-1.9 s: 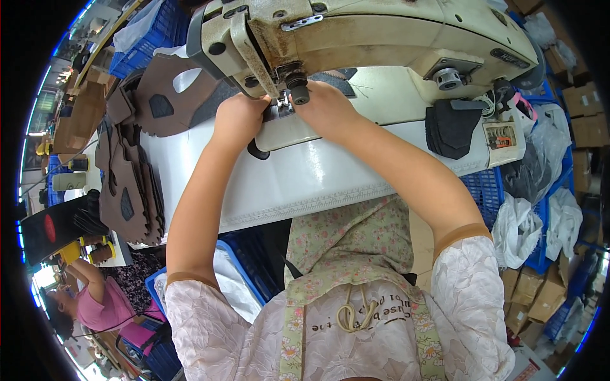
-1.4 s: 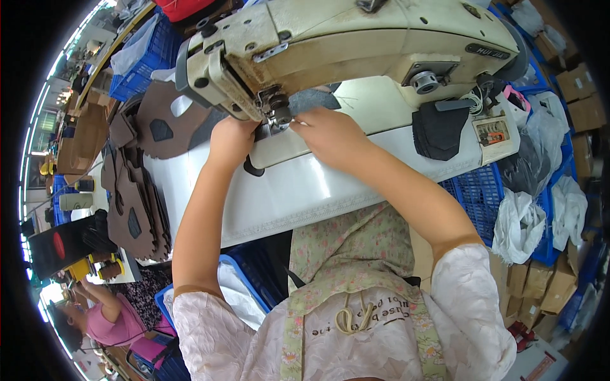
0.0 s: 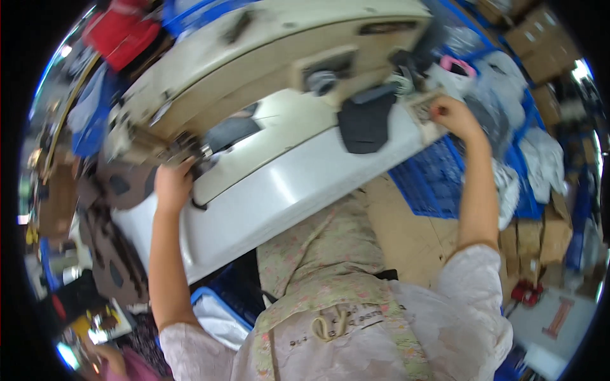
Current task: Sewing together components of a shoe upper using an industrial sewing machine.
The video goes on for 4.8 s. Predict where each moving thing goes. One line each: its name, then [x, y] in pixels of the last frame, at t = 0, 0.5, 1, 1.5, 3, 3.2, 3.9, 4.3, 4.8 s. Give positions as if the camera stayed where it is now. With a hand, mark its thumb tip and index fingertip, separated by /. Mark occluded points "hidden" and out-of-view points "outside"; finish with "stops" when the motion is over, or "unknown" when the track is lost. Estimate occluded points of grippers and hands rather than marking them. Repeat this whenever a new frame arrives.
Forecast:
brown and black shoe upper: [138, 179] [144, 160] [147, 157] [144, 148] [103, 57] [50, 127] [96, 296] [101, 304] [108, 305]
orange thread snips: [437, 111] [283, 184] [216, 162] hidden [288, 227] [287, 234] [190, 279] [179, 294] [102, 301]
left hand: [186, 176]/[193, 157] [200, 163]/[205, 146] [207, 153]/[208, 138] [185, 140]/[186, 124] [95, 83]/[95, 76] unknown
right hand: [436, 121]/[434, 115] [243, 223]/[233, 194] [171, 183]/[180, 124] [206, 209]/[209, 200] [258, 224]/[246, 232] [266, 244]/[247, 238] [193, 338]/[156, 307] [184, 336]/[154, 316] [110, 343]/[87, 305]

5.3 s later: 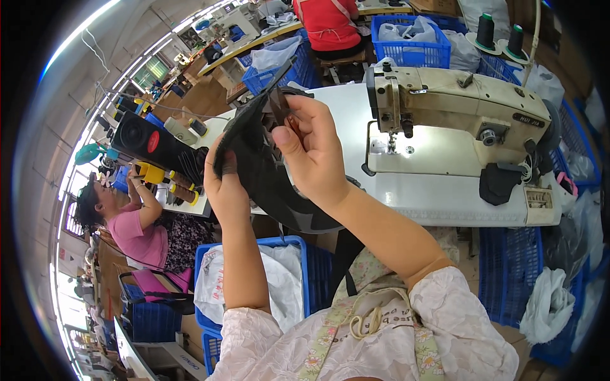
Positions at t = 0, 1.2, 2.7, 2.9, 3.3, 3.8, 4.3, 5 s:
brown and black shoe upper: [259, 157] [251, 171] [271, 197] [272, 192] [282, 184] [297, 216] [181, 367] hidden
orange thread snips: [285, 114] [310, 222] [289, 249] [294, 247] [305, 240] [336, 255] [365, 213] [365, 218]
left hand: [229, 152]/[226, 136] [208, 138]/[209, 121] [188, 125]/[194, 110] [187, 125]/[191, 111] [191, 119]/[191, 109] [191, 138]/[196, 125] [124, 365]/[127, 360] [209, 333]/[196, 340]
right hand: [274, 135]/[284, 102] [325, 225]/[316, 203] [323, 243]/[306, 235] [329, 240]/[311, 233] [346, 237]/[321, 222] [361, 242]/[342, 231] [374, 213]/[367, 194] [374, 223]/[367, 205]

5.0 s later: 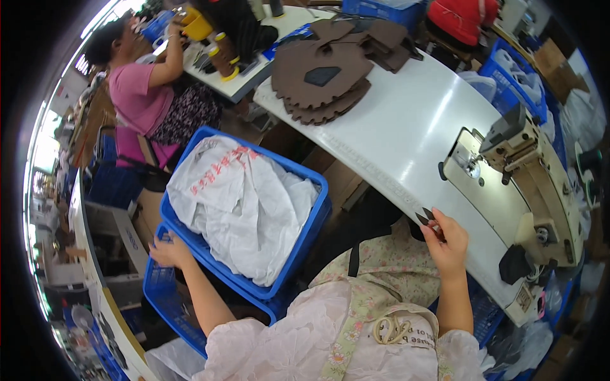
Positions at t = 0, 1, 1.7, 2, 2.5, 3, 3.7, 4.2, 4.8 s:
orange thread snips: [431, 224] [461, 253] [519, 296] [525, 300] stops
brown and black shoe upper: [329, 57] outside [387, 145] [399, 152] [400, 151] [399, 154] [400, 151] [401, 153] [403, 155]
left hand: [169, 232]/[152, 235] outside [362, 178]/[351, 154] [365, 176]/[363, 163] [361, 179]/[363, 169] [360, 179]/[364, 170] [360, 181]/[363, 173] [361, 183]/[365, 175] [367, 188]/[371, 180]
right hand: [423, 226]/[432, 208] [450, 254]/[464, 243] [515, 299]/[520, 290] [512, 281]/[514, 284] [502, 264]/[499, 280] [509, 262]/[506, 278] [504, 260]/[504, 280] [504, 259]/[500, 281] [513, 279]/[508, 284]

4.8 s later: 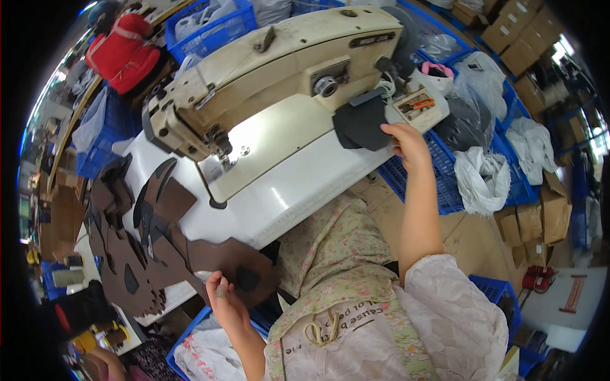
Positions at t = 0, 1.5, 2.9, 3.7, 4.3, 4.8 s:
brown and black shoe upper: [193, 250] [243, 225] [244, 220] stops
dark fabric patch: [367, 125] [226, 188] [216, 175] [211, 175] [209, 175] [199, 185]
left hand: [221, 282]/[216, 272] [223, 201]/[222, 186] [222, 193]/[225, 173] stops
right hand: [384, 125]/[387, 132] [261, 208]/[254, 174] [253, 198]/[243, 168] [250, 195]/[239, 165] stops

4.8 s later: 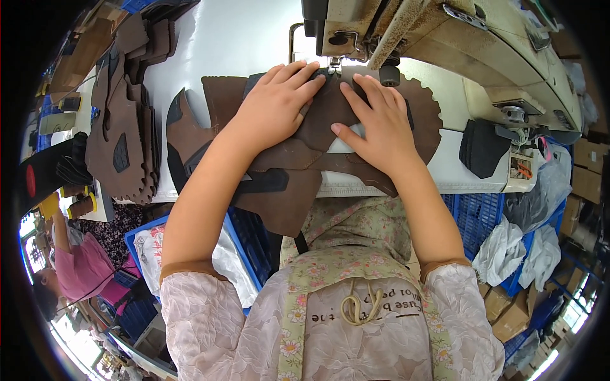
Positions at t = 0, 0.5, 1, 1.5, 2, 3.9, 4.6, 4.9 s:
brown and black shoe upper: [307, 145] [307, 144] [309, 145] [309, 143] [313, 141] [338, 142] [342, 141] [347, 143]
dark fabric patch: [286, 80] [284, 79] [299, 77] [292, 79] [295, 78] [300, 74] [302, 75] [305, 75]
left hand: [300, 98]/[322, 77] [302, 98]/[322, 76] [288, 112]/[314, 82] [275, 125]/[309, 90] [282, 120]/[312, 89] [311, 124]/[323, 89] [316, 126]/[323, 90] [324, 117]/[327, 89]
right hand: [337, 127]/[348, 87] [337, 125]/[348, 87] [336, 126]/[348, 88] [336, 124]/[347, 86] [342, 119]/[347, 84] [352, 109]/[353, 83] [361, 110]/[349, 94] [367, 106]/[350, 91]

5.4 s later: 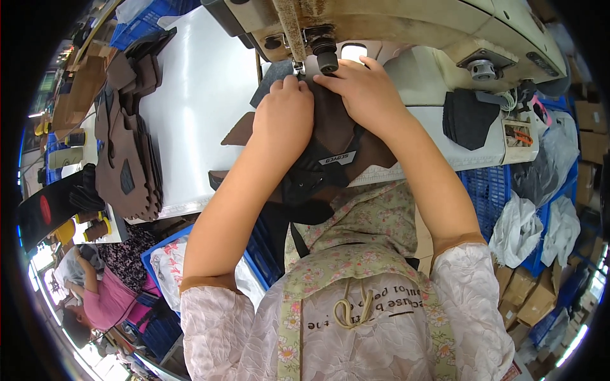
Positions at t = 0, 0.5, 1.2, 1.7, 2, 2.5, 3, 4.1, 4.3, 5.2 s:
brown and black shoe upper: [329, 131] [318, 125] [322, 120] [320, 119] [314, 118] [304, 113] [299, 111] [297, 105] [295, 107] [318, 125]
dark fabric patch: [272, 79] [272, 77] [273, 79] [273, 79] [271, 75] [269, 71] [269, 63] [266, 62] [265, 64] [269, 74]
left hand: [299, 114]/[302, 86] [289, 110]/[301, 93] [290, 114]/[300, 97] [295, 109]/[299, 101] [289, 105]/[292, 104] [279, 95]/[287, 89] [275, 87]/[285, 79] [275, 86]/[284, 77] [274, 88]/[284, 78] [300, 144]/[291, 92]
right hand: [343, 87]/[320, 79] [347, 118]/[335, 105] [354, 166]/[341, 118] [349, 165]/[337, 119] [338, 162]/[332, 117] [321, 153]/[323, 108] [312, 143]/[319, 99] [304, 140]/[316, 98] [299, 134]/[318, 94] [349, 108]/[331, 78]

